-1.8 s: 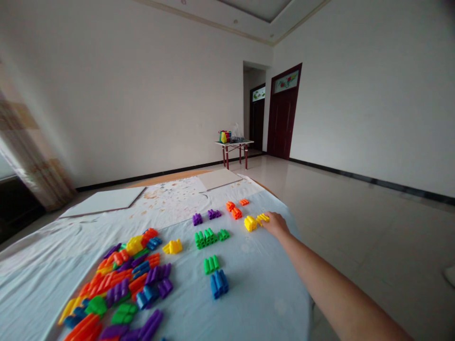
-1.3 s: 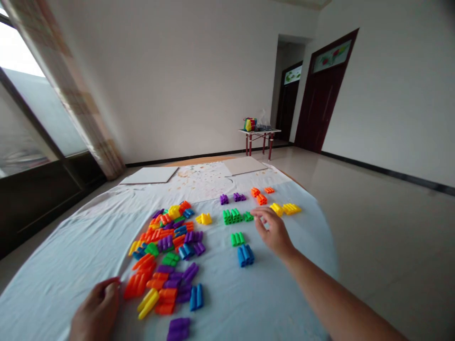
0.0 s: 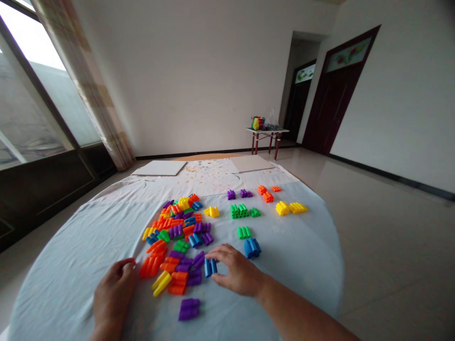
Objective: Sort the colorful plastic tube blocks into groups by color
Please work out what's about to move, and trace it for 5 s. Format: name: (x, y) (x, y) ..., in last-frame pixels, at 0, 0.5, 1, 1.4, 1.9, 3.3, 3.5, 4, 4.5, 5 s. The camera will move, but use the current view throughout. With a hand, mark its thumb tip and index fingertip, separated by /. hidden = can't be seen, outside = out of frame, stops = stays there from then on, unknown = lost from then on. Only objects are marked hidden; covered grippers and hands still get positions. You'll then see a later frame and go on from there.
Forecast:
small blue tube block: (210, 267) (273, 238) (277, 244) stops
large blue tube block: (196, 240) (196, 240) (196, 240) (196, 240) (196, 240) (211, 264) (226, 260) (265, 274) (260, 271) (260, 272)
right hand: (215, 278)/(205, 259) (278, 245)/(267, 230) (283, 250)/(270, 234) (237, 261)/(226, 251) (204, 262)/(194, 251) (208, 279)/(204, 259) (222, 280)/(222, 253) (266, 284)/(260, 263) (266, 282)/(260, 269) (222, 306)/(213, 292)

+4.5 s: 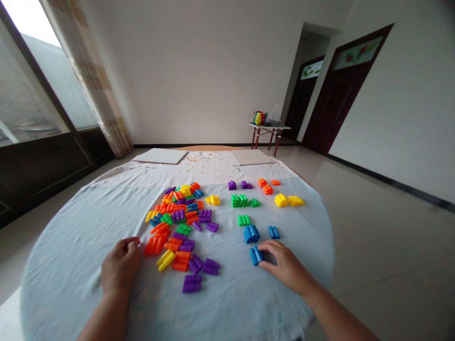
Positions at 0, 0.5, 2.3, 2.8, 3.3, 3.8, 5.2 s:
purple tube block: (211, 267) (211, 267) (255, 183) (247, 184) stops
purple tube block: (192, 283) (192, 283) (192, 283) (192, 283) (192, 283) (192, 285) (206, 260)
purple two-tube block: (196, 263) (196, 263) (196, 263) (196, 263) (196, 263) hidden (216, 236)
right hand: (263, 264)/(257, 253) (222, 281)/(215, 269) (257, 187)/(250, 180) (250, 189)/(243, 182) (242, 190)/(234, 184) (188, 308)/(180, 277) (205, 269)/(200, 258)

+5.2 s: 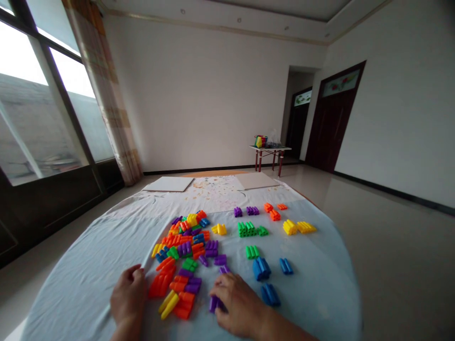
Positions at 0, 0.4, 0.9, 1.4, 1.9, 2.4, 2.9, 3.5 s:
purple tube block: (215, 302) (223, 256) (251, 209) stops
orange tube block: (185, 305) (185, 305) (185, 305) (185, 305) (185, 305) (185, 305) (203, 278) (216, 282)
orange tube block: (179, 283) (179, 283) (179, 283) (179, 283) (179, 283) (179, 283) (192, 270) (195, 269)
right hand: (214, 313)/(209, 299) (230, 264)/(216, 246) (256, 209)/(249, 205) (253, 206)/(245, 201) (224, 262)/(217, 255) (204, 267)/(199, 258) (197, 287)/(190, 266) (211, 291)/(208, 277)

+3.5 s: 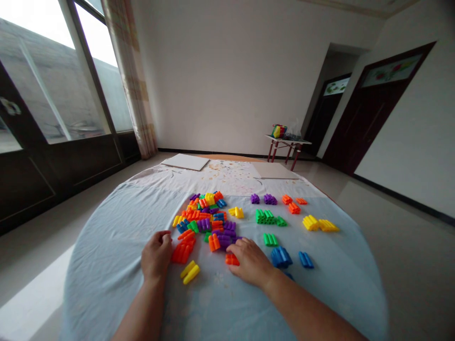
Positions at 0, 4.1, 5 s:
orange tube block: (232, 259) hidden (288, 197)
purple tube block: (225, 242) (225, 242) (233, 259)
right hand: (230, 266)/(226, 254) (284, 191)/(274, 186) (230, 271)/(224, 255)

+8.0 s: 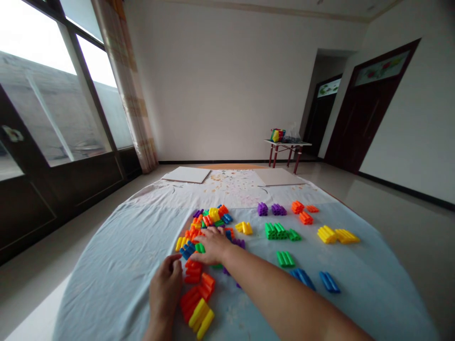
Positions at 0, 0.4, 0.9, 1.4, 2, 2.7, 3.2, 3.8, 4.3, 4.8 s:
orange tube block: (206, 285) (206, 285) (209, 288) (234, 318) (230, 327) (274, 257) (306, 208) (306, 211) stops
purple tube block: (219, 255) (227, 266) (235, 272) (244, 280) (244, 280) (244, 280) (244, 280) (244, 280) (244, 284) (229, 305)
orange tube block: (225, 246) (225, 246) (225, 246) (225, 246) (225, 246) (225, 246) (225, 246) (225, 246) (225, 246) (236, 264)
right hand: (189, 263)/(195, 243) (222, 281)/(217, 269) (211, 291)/(205, 280) (238, 325)/(228, 313) outside/(221, 319) (283, 272)/(276, 246) (310, 213)/(304, 208) (296, 212)/(288, 204) (252, 288)/(242, 266) (240, 313)/(227, 294)

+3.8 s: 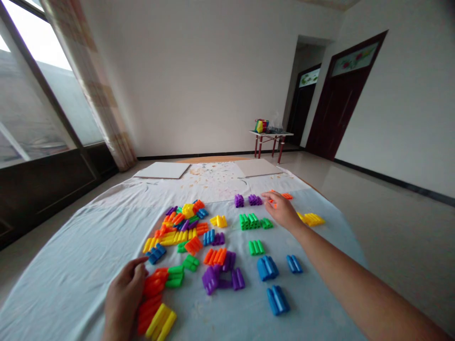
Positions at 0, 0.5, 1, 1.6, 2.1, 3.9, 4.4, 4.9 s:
purple tube block: (211, 278) (210, 282) (193, 306) (195, 311) (197, 318) (260, 207) (255, 210) (257, 210)
orange tube block: (215, 257) (215, 257) (207, 262) (206, 257) stops
left hand: (143, 266)/(146, 261) (145, 268)/(149, 262) (152, 267)/(155, 262) (157, 271)/(159, 271) (143, 267)/(144, 267) (143, 273)/(142, 267) unknown
right hand: (266, 203)/(259, 196) (217, 285)/(209, 264) (203, 312)/(190, 295) (190, 330)/(190, 305) (207, 335)/(190, 327) (265, 212)/(256, 207) (259, 214)/(257, 208) (260, 210)/(257, 205)

